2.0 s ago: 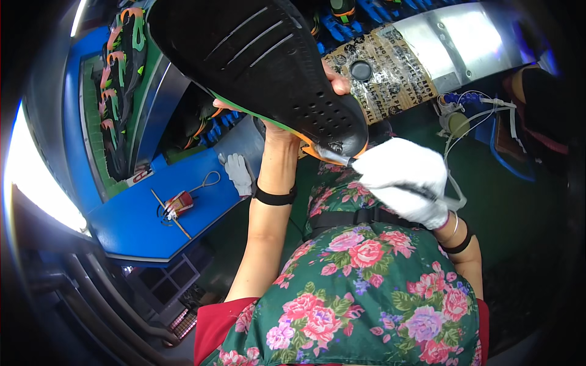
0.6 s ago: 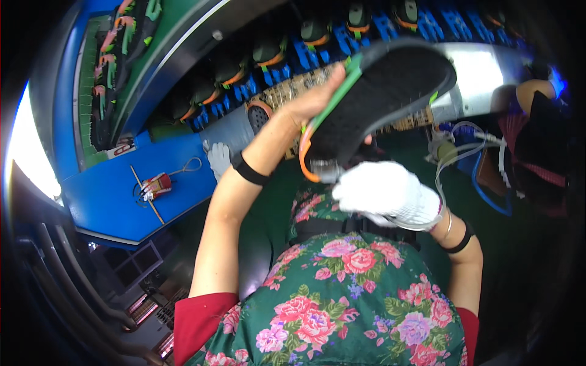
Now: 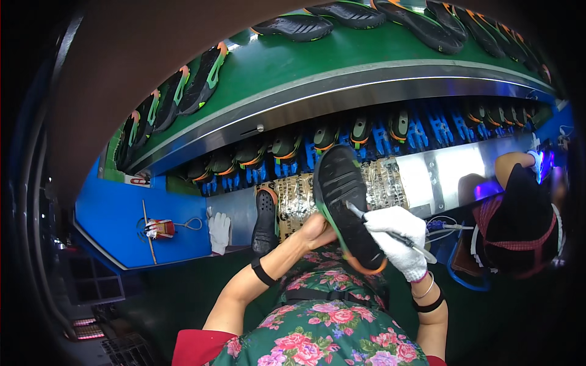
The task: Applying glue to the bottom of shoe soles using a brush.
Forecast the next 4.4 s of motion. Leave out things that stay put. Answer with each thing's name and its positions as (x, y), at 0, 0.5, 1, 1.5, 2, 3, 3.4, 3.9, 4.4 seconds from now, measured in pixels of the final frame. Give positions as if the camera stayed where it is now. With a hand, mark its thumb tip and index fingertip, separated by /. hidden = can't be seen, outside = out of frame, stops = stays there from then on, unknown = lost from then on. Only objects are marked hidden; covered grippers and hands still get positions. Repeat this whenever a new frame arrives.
black shoe sole with orange and green trim: (348, 207) (340, 202) (360, 208) (345, 203) (335, 175) (330, 167) (342, 166) (365, 187) (359, 179)
glue brush with black handle and feed tube: (377, 225) (367, 224) (376, 190) (356, 214) (349, 210) (345, 241) (343, 254) (347, 254) (349, 257)
left hand: (340, 203)/(357, 204) (295, 214)/(338, 206) (321, 212)/(360, 213) (314, 205)/(353, 208) (305, 181)/(362, 180) (294, 172)/(358, 154) (302, 165)/(363, 160) (319, 167)/(362, 178) (321, 167)/(364, 177)
right hand: (375, 231)/(372, 225) (365, 239)/(365, 233) (373, 225)/(362, 204) (362, 236)/(359, 229) (349, 237)/(343, 229) (347, 263)/(343, 257) (348, 269)/(347, 264) (355, 274)/(353, 267) (354, 264)/(355, 257)

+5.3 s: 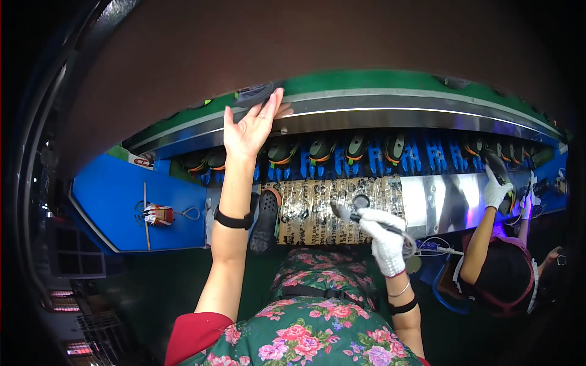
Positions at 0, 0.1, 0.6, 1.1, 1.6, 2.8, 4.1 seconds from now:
black shoe sole with orange and green trim: hidden hidden hidden (328, 93) (268, 199) (328, 218) (355, 214)
glue brush with black handle and feed tube: (364, 220) (360, 226) (365, 238) (372, 240) (408, 246) (379, 224) (358, 225)
left hand: (230, 103)/(268, 91) (235, 103)/(267, 91) (315, 66)/(312, 69) (301, 124)/(293, 112) (226, 138)/(236, 143) (305, 189)/(333, 183) (325, 214)/(360, 215)
right hand: (364, 225)/(365, 215) (358, 231)/(358, 222) (362, 241)/(363, 232) (371, 242)/(373, 234) (412, 254)/(418, 245) (369, 228)/(376, 212) (359, 251)/(362, 234)

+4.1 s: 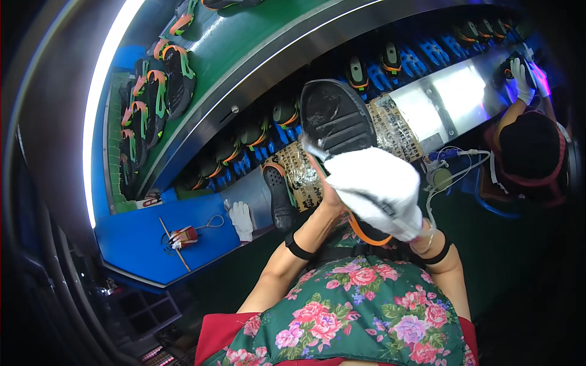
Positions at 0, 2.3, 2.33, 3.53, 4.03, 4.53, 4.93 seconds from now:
black shoe sole with orange and green trim: (346, 151) (308, 132) (307, 132) (321, 121) (330, 116) (358, 126) (379, 132)
glue brush with black handle and feed tube: (333, 165) (369, 193) (370, 192) (376, 194) (384, 190) (372, 209) (372, 207)
left hand: (312, 166)/(354, 149) (265, 144)/(336, 129) (269, 143)/(336, 129) (266, 132)/(346, 111) (272, 122)/(353, 98) (297, 102)/(378, 103) (335, 99)/(380, 115)
right hand: (350, 191)/(340, 174) (371, 208)/(370, 201) (372, 206)/(373, 199) (375, 213)/(377, 207) (387, 200)/(386, 194) (382, 227)/(379, 219) (384, 220)/(377, 217)

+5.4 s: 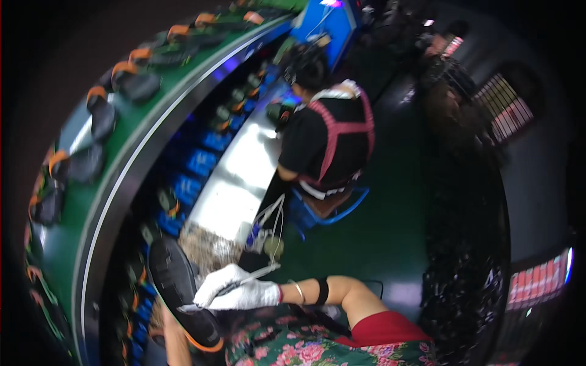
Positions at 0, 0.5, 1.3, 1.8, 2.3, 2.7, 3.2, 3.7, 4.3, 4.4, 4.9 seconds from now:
black shoe sole with orange and green trim: (181, 295) (182, 279) (178, 275) (173, 275) (164, 275) (152, 268) (140, 267) (134, 268) (142, 263) (141, 264) (158, 260)
glue brush with black handle and feed tube: (212, 298) (207, 285) (176, 277) (146, 285) (148, 273) (157, 284) (170, 294) (180, 303) (188, 299) (192, 309) (201, 313)
left hand: (163, 280)/(181, 271) (166, 286)/(182, 267) (162, 293)/(181, 266) (168, 298)/(186, 271) (157, 293)/(177, 265) (145, 287)/(164, 252) (133, 286)/(150, 244) (128, 289)/(144, 245) (123, 292)/(145, 242) (124, 289)/(149, 242) (123, 278)/(162, 242)
right hand: (210, 307)/(205, 303) (208, 298)/(200, 297) (192, 289)/(175, 288) (175, 299)/(150, 294) (171, 292)/(153, 290) (178, 299)/(164, 298) (188, 303)/(175, 302) (202, 311)/(190, 312) (205, 312)/(196, 311) (209, 317)/(203, 317) (217, 317)/(209, 317)

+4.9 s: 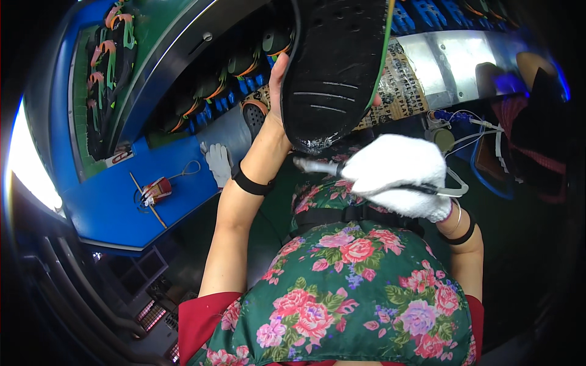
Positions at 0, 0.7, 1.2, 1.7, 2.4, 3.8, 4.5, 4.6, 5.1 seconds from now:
black shoe sole with orange and green trim: (337, 59) (341, 52) (332, 80) (150, 55) hidden hidden hidden hidden hidden
black shoe sole with orange and green trim: hidden hidden hidden hidden hidden (346, 133) (355, 108) (357, 104) (343, 101)
glue brush with black handle and feed tube: (348, 171) (373, 137) (349, 119) (374, 113) (364, 126) (369, 95) (352, 47) (335, 72) (349, 79)
left hand: (260, 48)/(357, 46) (292, 51)/(355, 49) (290, 84)/(338, 74) (114, 89)/(153, 20) outside (292, 105)/(369, 110) (291, 101)/(355, 78) stops
right hand: (360, 192)/(357, 188) (374, 151)/(374, 142) (358, 150)/(342, 142) (375, 121)/(372, 104) (365, 131)/(361, 121) (374, 110)/(363, 88) (357, 108)/(342, 90) (354, 123)/(337, 105) (358, 146)/(339, 108)

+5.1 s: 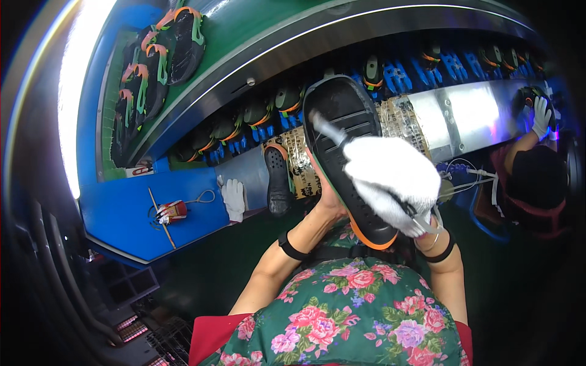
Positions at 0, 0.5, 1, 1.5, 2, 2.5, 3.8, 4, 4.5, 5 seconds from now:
black shoe sole with orange and green trim: (348, 160) (341, 150) (330, 148) (316, 136) (308, 131) (307, 125) (319, 113) (322, 113) (345, 124) (378, 141)
glue brush with black handle and feed tube: (352, 146) (343, 161) (354, 169) (346, 194) (358, 191) (367, 198) (380, 193) (383, 191) (364, 220) (363, 204)
left hand: (307, 154)/(362, 143) (292, 151)/(352, 139) (284, 143)/(351, 139) (268, 138)/(347, 136) (273, 136)/(341, 128) (297, 131)/(341, 123) (298, 116)/(351, 109) (299, 116)/(354, 109) (281, 99)/(371, 108) (332, 98)/(385, 128)
right hand: (354, 198)/(342, 169) (355, 195)/(340, 185) (359, 200)/(352, 190) (355, 218)/(347, 208) (363, 216)/(363, 210) (372, 212)/(373, 205) (382, 210)/(384, 204) (382, 210)/(382, 205) (371, 238)/(368, 232) (368, 231)/(360, 229)

